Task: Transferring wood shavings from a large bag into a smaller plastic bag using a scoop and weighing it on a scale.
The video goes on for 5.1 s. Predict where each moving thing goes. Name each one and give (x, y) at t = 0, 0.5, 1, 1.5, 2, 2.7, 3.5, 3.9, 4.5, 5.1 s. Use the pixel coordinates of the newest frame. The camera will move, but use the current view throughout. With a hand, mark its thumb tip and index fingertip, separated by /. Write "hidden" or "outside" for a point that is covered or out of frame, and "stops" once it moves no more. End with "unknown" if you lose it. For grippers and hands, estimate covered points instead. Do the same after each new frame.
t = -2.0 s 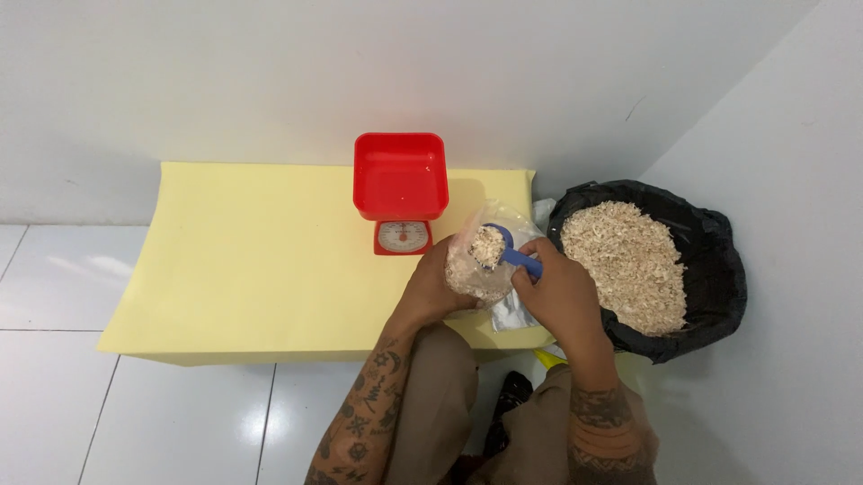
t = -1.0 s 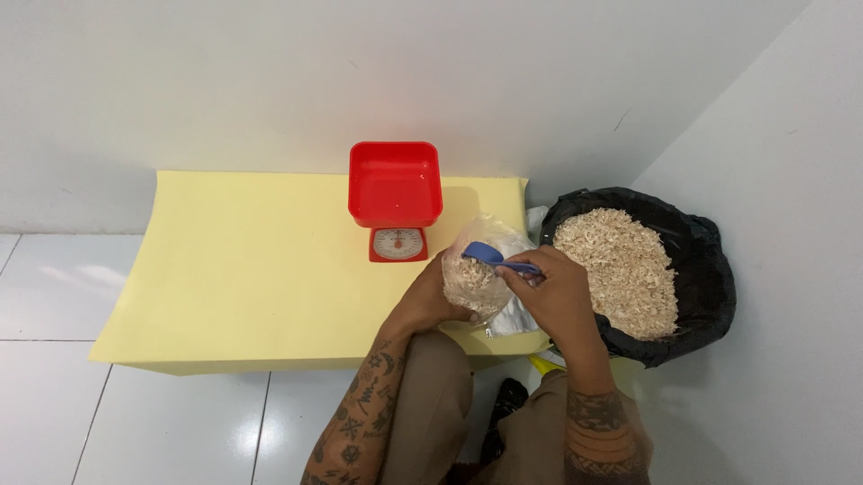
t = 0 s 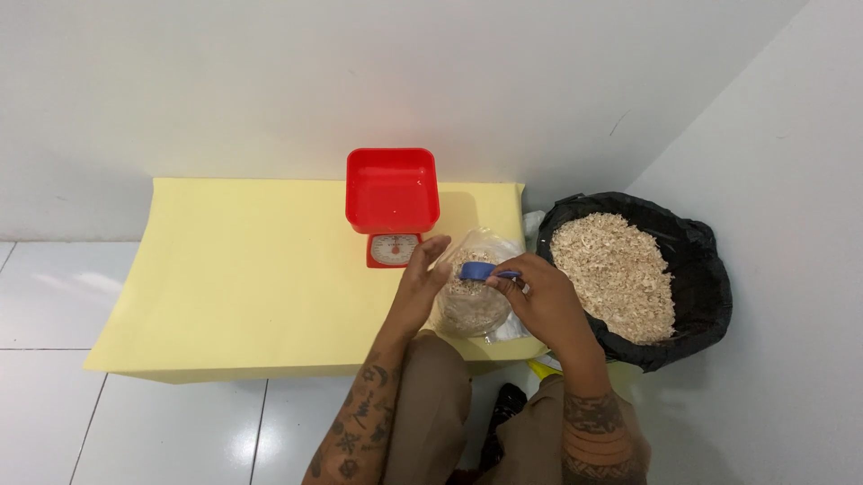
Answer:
blue plastic scoop: (483, 272) (482, 270) (475, 274) (483, 271) (491, 271) (500, 266) (490, 246) (490, 257) (490, 263) (498, 266)
clear plastic bag of wood shavings: (472, 294) (477, 295) (477, 297) (476, 295) (477, 293) (475, 283) (472, 272) stops
left hand: (449, 265)/(442, 239) (454, 278)/(463, 266) (455, 272)/(462, 260) (453, 268)/(459, 258) (450, 267)/(456, 257) (489, 300)/(484, 267) (487, 307)/(485, 299) (493, 310)/(491, 297) (495, 310)/(495, 307) (510, 316)/(494, 295)
right hand: (493, 276)/(492, 277) (494, 275)/(488, 273) (484, 276)/(475, 273) (491, 271)/(486, 267) (505, 266)/(507, 274) (511, 252)/(506, 252) (502, 260)/(489, 254) (499, 257)/(494, 247) (490, 266)/(494, 267) (503, 260)/(508, 272)

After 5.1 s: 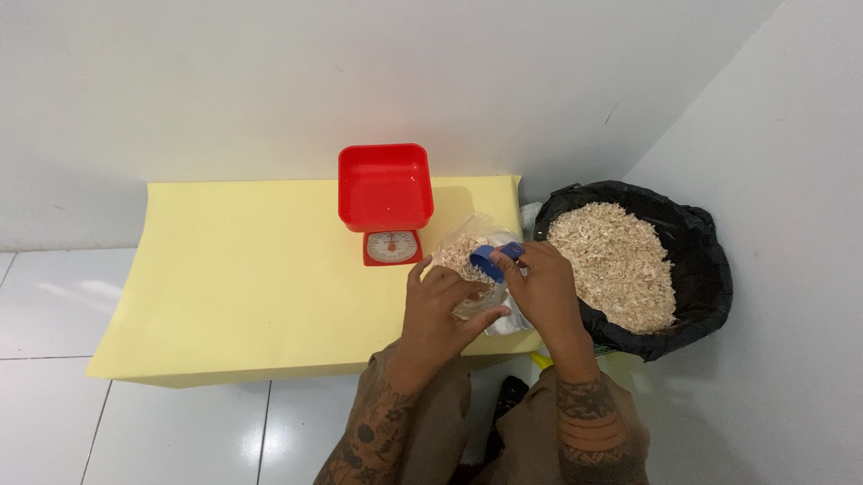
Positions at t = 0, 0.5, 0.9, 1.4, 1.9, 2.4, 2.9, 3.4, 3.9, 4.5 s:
blue plastic scoop: (491, 260) (484, 258) (467, 267) (468, 271) (468, 269) (460, 274) (458, 278) (456, 268) stops
left hand: (504, 310)/(488, 290) (441, 280)/(418, 247) (442, 281)/(433, 249) (445, 284)/(444, 252) (444, 283)/(440, 253) (443, 282)/(447, 257) (438, 289)/(437, 254) (442, 272)/(440, 280) (442, 274)/(438, 275) (442, 276)/(438, 272)
right hand: (495, 254)/(501, 265) (488, 258)/(487, 259) (469, 266)/(466, 261) (473, 270)/(481, 271) (472, 270)/(471, 266) (463, 277)/(462, 276) (455, 287)/(464, 294) (456, 275)/(457, 265) stops

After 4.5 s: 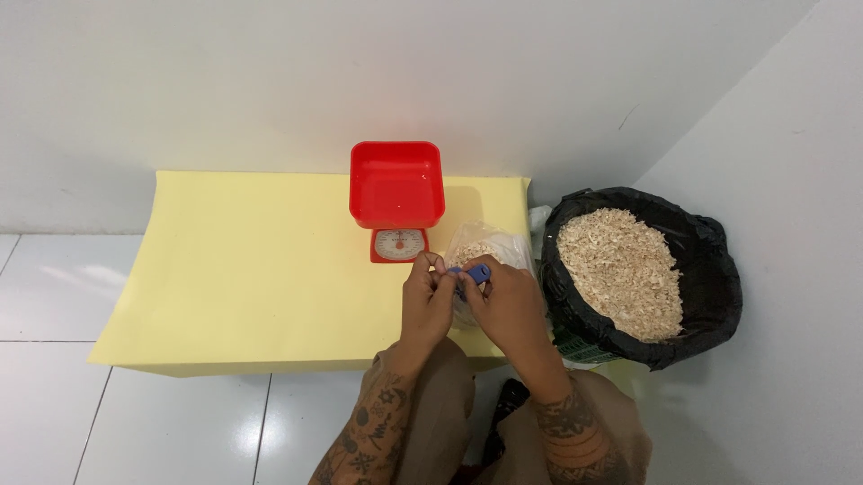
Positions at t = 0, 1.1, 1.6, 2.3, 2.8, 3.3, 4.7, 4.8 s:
blue plastic scoop: (467, 273) (465, 272) (466, 269) (466, 272) (483, 273) (497, 261) (486, 270) (489, 271)
left hand: (450, 278)/(447, 274) (450, 276)/(445, 273) (450, 276)/(445, 274) (449, 277)/(447, 271) (446, 279)/(446, 266) (439, 269)/(431, 254) (479, 289)/(466, 270) (502, 306)/(492, 277)
right hand: (465, 280)/(465, 274) (466, 276)/(467, 270) (467, 272)/(469, 269) (465, 275)/(466, 272) (496, 262)/(501, 261) (506, 257)/(504, 255) stops

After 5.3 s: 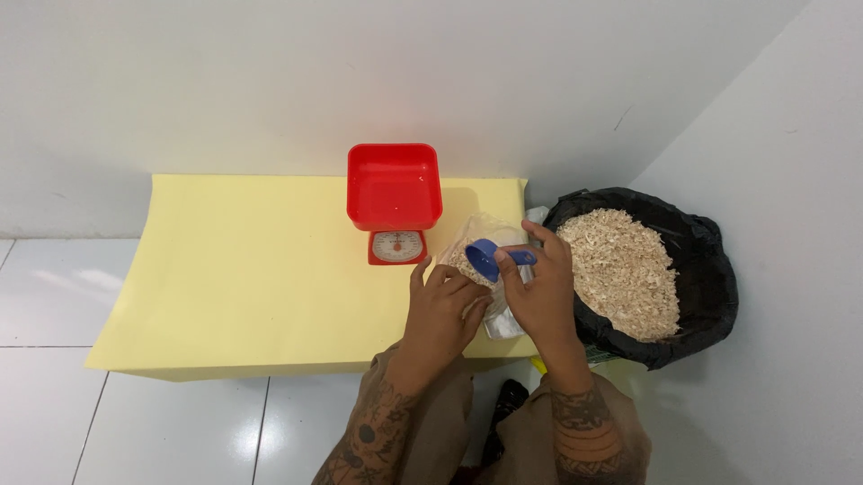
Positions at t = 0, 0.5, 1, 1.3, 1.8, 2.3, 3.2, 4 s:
blue plastic scoop: (491, 257) (479, 272) (480, 271) (481, 272) (483, 271) (487, 260) (472, 276) (463, 279)
left hand: (487, 301)/(488, 295) (487, 300)/(492, 303) (470, 279)/(458, 261) (451, 263)/(444, 237) (466, 332)/(448, 251) (476, 328)/(444, 265) (467, 337)/(459, 266) (473, 331)/(454, 263)
right hand: (500, 250)/(499, 252) (478, 272)/(486, 276) (485, 267)/(486, 273) (487, 266)/(489, 271) (494, 269)/(494, 269) (492, 265)/(491, 265) (477, 274)/(481, 275) (466, 287)/(467, 283)

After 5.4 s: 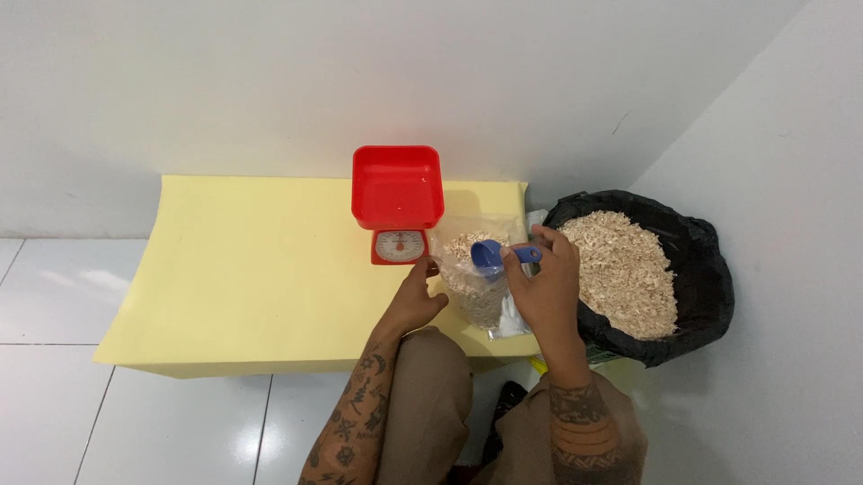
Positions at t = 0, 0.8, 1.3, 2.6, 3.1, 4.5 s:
blue plastic scoop: (495, 256) (474, 266) (484, 257) (481, 265) (478, 252) (602, 247)
left hand: (441, 302)/(440, 264) (449, 318)/(444, 257) (452, 318)/(445, 257) (466, 317)/(444, 253) stops
right hand: (510, 246)/(511, 250) (477, 264)/(482, 270) (495, 253)/(498, 257) (490, 259)/(487, 254) (487, 259)/(480, 251) (626, 229)/(615, 228)

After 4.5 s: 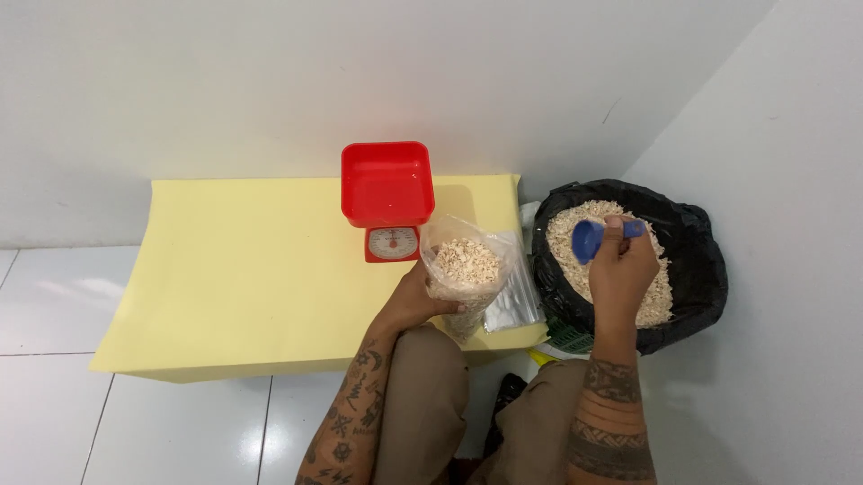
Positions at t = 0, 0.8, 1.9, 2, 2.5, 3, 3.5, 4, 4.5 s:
blue plastic scoop: (595, 238) (556, 245) hidden hidden hidden hidden (550, 251) stops
clear plastic bag of wood shavings: (465, 272) (465, 273) (488, 242) (493, 240) (507, 230) (536, 187) (454, 135) (394, 139) (382, 147)
left hand: (466, 313)/(440, 252) (465, 314)/(440, 254) (438, 213)/(433, 179) (450, 196)/(446, 163) (454, 182)/(451, 182) (500, 259)/(462, 197) (428, 221)/(378, 186) (361, 206)/(337, 188) (363, 213)/(343, 187)
right hand: (618, 219)/(608, 219) (539, 247)/(554, 242) (533, 252)/(526, 215) (540, 251)/(531, 213) (577, 239)/(562, 208) (595, 207)/(597, 179) (446, 217)/(492, 142) (367, 209)/(436, 135) (380, 215)/(429, 152)

